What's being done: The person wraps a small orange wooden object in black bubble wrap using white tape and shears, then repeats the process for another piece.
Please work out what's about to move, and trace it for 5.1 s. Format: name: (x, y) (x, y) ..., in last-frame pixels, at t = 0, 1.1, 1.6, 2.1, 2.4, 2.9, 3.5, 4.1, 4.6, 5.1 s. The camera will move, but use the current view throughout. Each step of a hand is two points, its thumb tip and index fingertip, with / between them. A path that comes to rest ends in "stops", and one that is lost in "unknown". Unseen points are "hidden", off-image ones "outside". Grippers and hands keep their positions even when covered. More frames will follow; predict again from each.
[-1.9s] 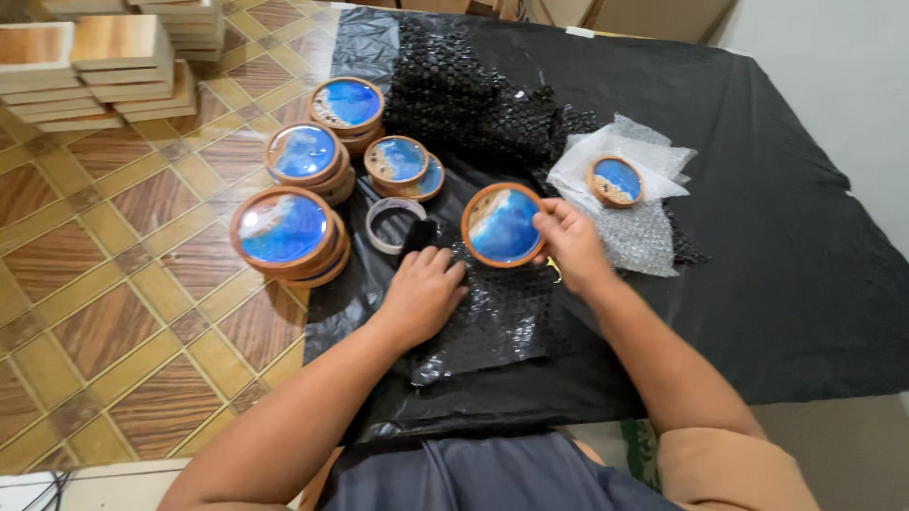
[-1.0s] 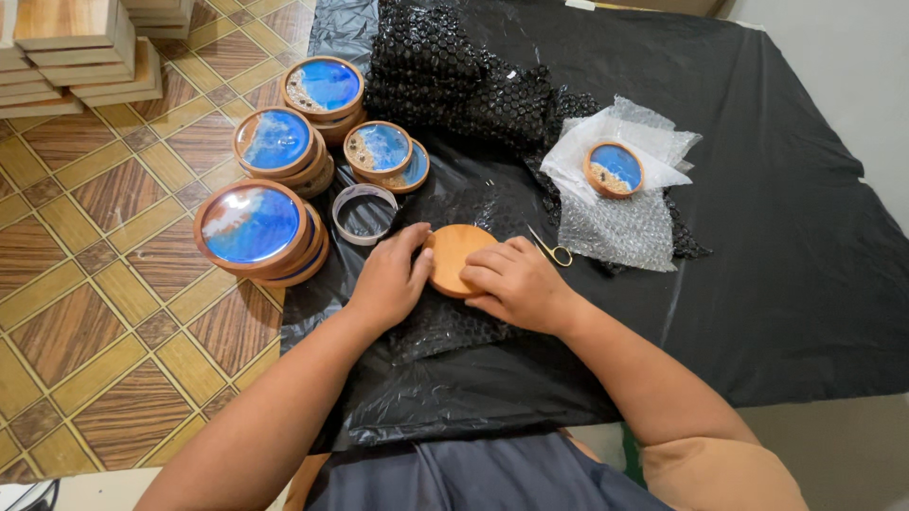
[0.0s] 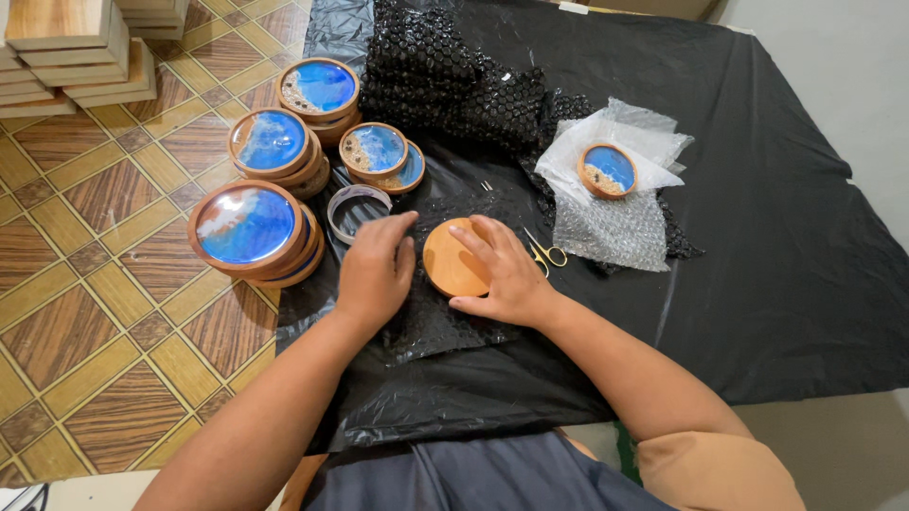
round wooden coaster with blue resin top: (459, 257) (471, 278) (456, 281) (468, 275) (470, 303) stops
black bubble wrap sheet: (443, 305) (459, 293) (450, 303) (462, 307) (479, 312) (473, 322) (475, 320) (461, 311) stops
left hand: (406, 243)/(417, 213) (449, 281)/(439, 280) (433, 262)/(432, 260) (436, 288)/(458, 247) (434, 296)/(452, 256) (436, 299)/(452, 259) (438, 302)/(454, 258) (441, 305)/(433, 276) (441, 305)/(457, 234) (443, 301)/(440, 246)
right hand: (448, 309)/(451, 229) (455, 312)/(462, 232) (451, 312)/(461, 266) (455, 296)/(465, 270) (495, 232)/(495, 225) (483, 236)/(497, 214) (468, 231)/(471, 211) (474, 270)/(453, 248) (462, 278)/(459, 266) (461, 282)/(458, 272)

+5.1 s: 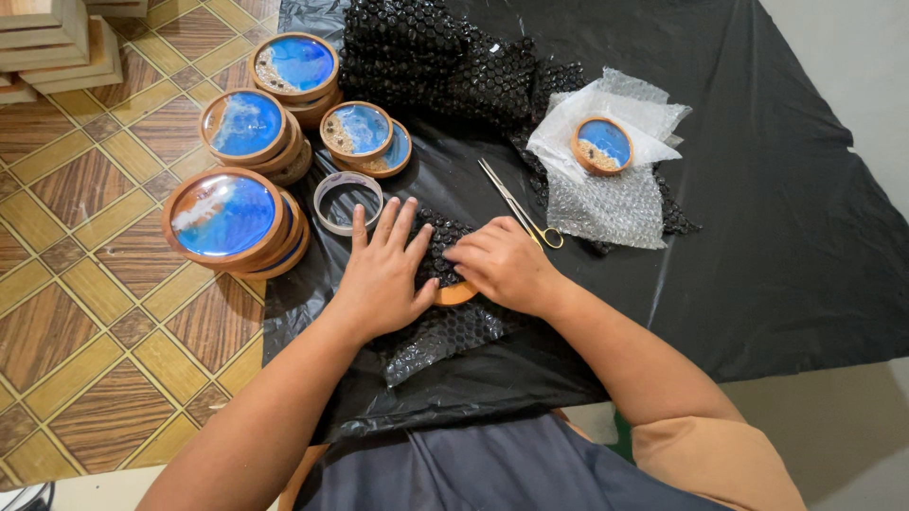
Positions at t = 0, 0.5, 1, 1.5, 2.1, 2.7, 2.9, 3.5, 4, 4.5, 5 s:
black bubble wrap sheet: (446, 304) (446, 304) (443, 306) (439, 291) (466, 304) stops
white tape roll: (348, 203) (348, 203) (348, 203) (356, 191) (435, 227) (425, 228) stops
gold-handled scissors: (520, 209) (520, 209) (520, 209) (520, 209) (520, 209) (519, 211) (522, 207) (491, 222) (476, 224) (479, 217) (486, 232)
left hand: (434, 285)/(429, 229) (435, 284)/(440, 252) (437, 281)/(436, 256) (377, 221)/(375, 221) (447, 265)/(437, 261) (442, 253)/(428, 262) (440, 251)/(430, 260) (431, 246)/(431, 256) stops
right hand: (451, 266)/(448, 256) (468, 262)/(462, 255) (447, 278)/(445, 260) (446, 278)/(461, 273) (489, 237)/(482, 233) (541, 244)/(549, 230) (538, 239)/(551, 229) (492, 261)/(513, 211) (499, 262)/(516, 211) (503, 256)/(519, 207) (510, 290)/(517, 238)

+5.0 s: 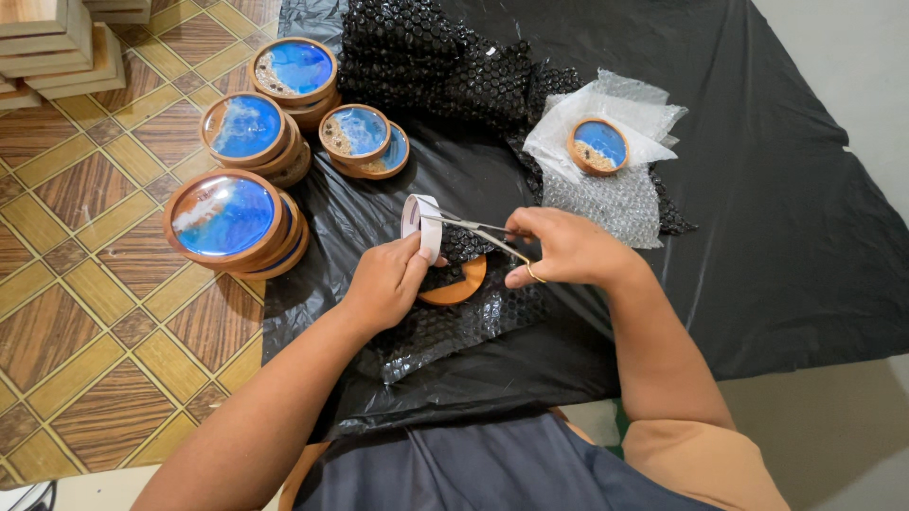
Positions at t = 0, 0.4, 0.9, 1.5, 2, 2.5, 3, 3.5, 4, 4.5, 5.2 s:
black bubble wrap sheet: (466, 305) (464, 304) (466, 304) (466, 305) (467, 306) (466, 306) (467, 307) (445, 305) (437, 284) stops
white tape roll: (422, 227) (421, 226) (420, 225) (421, 226) (421, 226) (422, 225) (423, 227) (417, 228) (353, 212) stops
gold-handled scissors: (480, 230) (478, 227) (478, 220) (477, 219) (480, 217) (489, 219) (496, 205) (451, 215) (452, 217) (435, 230) (429, 234)
left hand: (431, 248)/(431, 256) (429, 246)/(431, 251) (428, 245)/(429, 254) (428, 248)/(432, 250) (430, 247)/(430, 253) (429, 248)/(430, 256) (428, 247)/(434, 248) (420, 250)/(431, 255) (390, 234)/(374, 221) (382, 213)/(381, 203) (366, 215)/(371, 223)
right hand: (508, 290)/(514, 239) (510, 287)/(519, 225) (507, 270)/(521, 211) (508, 257)/(522, 212) (511, 243)/(532, 219) (513, 237)/(543, 221) (496, 247)/(526, 230) (454, 259)/(481, 238) stops

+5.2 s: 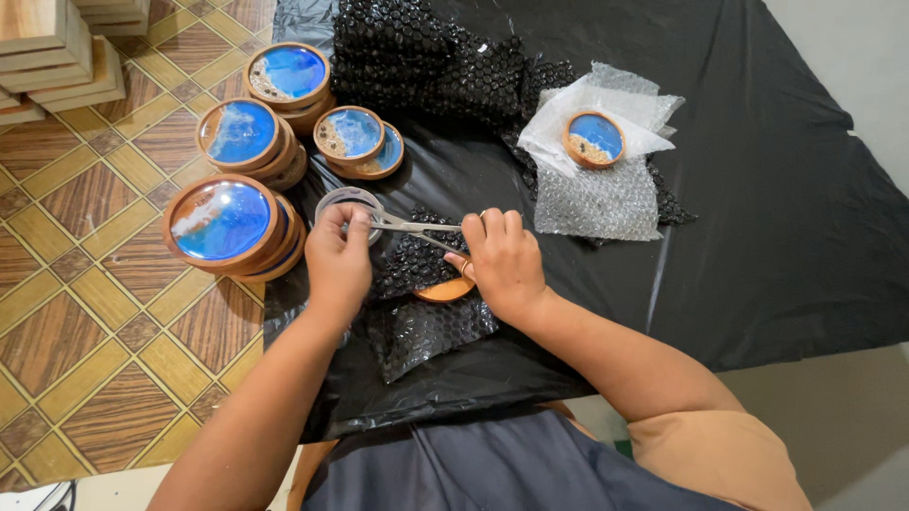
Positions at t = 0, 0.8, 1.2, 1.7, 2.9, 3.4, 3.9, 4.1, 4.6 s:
black bubble wrap sheet: (433, 287) (442, 302) (463, 300) (464, 300) (448, 304) (437, 308) stops
gold-handled scissors: (416, 229) (444, 213) (484, 190) (476, 207) (445, 210) stops
left hand: (360, 213)/(365, 221) (423, 246)/(421, 225) (430, 250)/(429, 231) (431, 249)/(428, 232) (400, 237)/(422, 228) (415, 250)/(422, 226) (415, 259)/(428, 229) (410, 257)/(426, 226) (423, 269)/(430, 232)
right hand: (449, 251)/(478, 230) (449, 259)/(484, 225) (495, 239)/(521, 204) (512, 244)/(516, 216) (454, 246)/(455, 244) (438, 258)/(433, 258) (434, 264)/(432, 259) (428, 262)/(424, 254) (429, 258)/(426, 264)

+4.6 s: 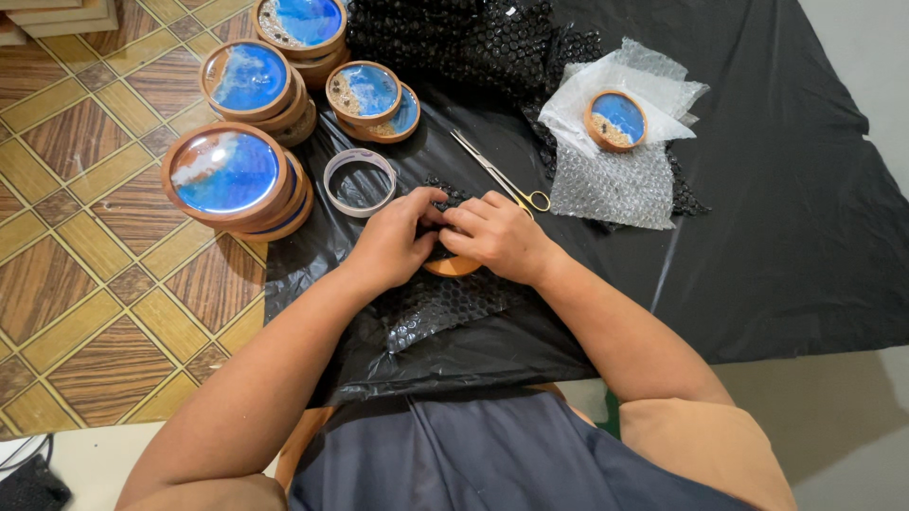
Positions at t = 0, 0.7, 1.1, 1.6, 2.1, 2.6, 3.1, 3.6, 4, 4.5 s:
black bubble wrap sheet: (449, 284) (455, 280) (460, 275) (471, 258) (447, 250) (457, 251) (461, 245) (460, 251) (445, 239) (467, 265)
white tape roll: (359, 182) (359, 182) (359, 182) (359, 182) (359, 182) (359, 182) (359, 182) (359, 182) (360, 174) (450, 190)
left hand: (433, 240)/(444, 201) (422, 230)/(444, 200) (420, 225)/(441, 222) (415, 227)/(438, 224) (423, 209)/(435, 229) (427, 231)/(438, 191) (405, 225)/(414, 205) (440, 240)/(448, 236) (387, 200)/(383, 187) (458, 226)/(450, 222)
right hand: (446, 227)/(442, 234) (476, 218)/(473, 223) (478, 214)/(478, 193) (417, 344)/(391, 308) (448, 240)/(446, 225) (460, 219)/(468, 214) (466, 222)/(470, 198) (461, 222)/(468, 213) (448, 244)/(468, 214) (445, 250)/(475, 219)

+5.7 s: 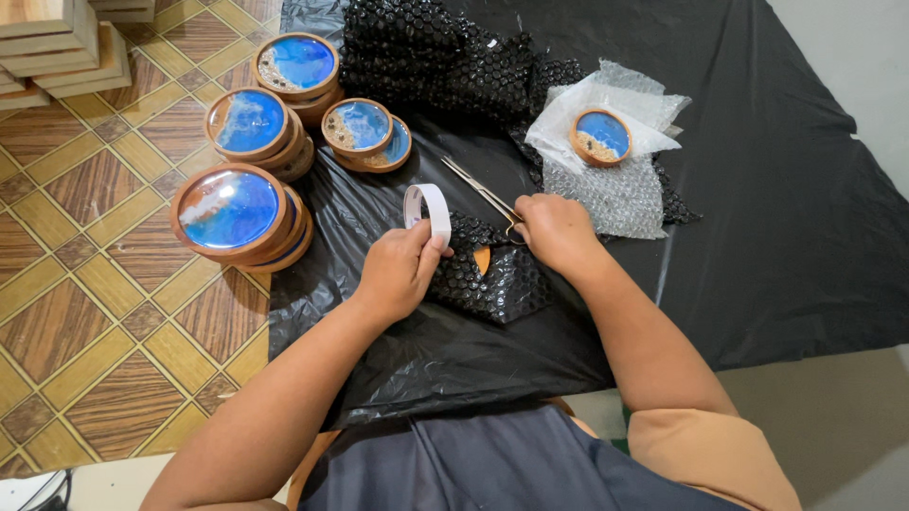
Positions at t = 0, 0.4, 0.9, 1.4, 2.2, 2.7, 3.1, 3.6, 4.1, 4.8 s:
gold-handled scissors: (486, 194) (491, 188) (493, 162) (479, 211) (476, 213) (474, 208) (477, 205) (478, 213) (485, 222) (488, 221)
left hand: (443, 238)/(441, 242) (442, 236)/(436, 248) (439, 236)/(434, 247) (429, 228)/(430, 238) (419, 234)/(427, 239) (420, 233)/(429, 237) (427, 230)/(428, 238) stops
right hand: (520, 231)/(525, 218) (516, 222)/(526, 212) (498, 219)/(528, 184) (512, 248)/(524, 187) (504, 241)/(517, 189) (502, 230)/(522, 184) (505, 232)/(523, 187) (509, 250)/(527, 202) (520, 271)/(534, 216) (523, 247)/(543, 221)

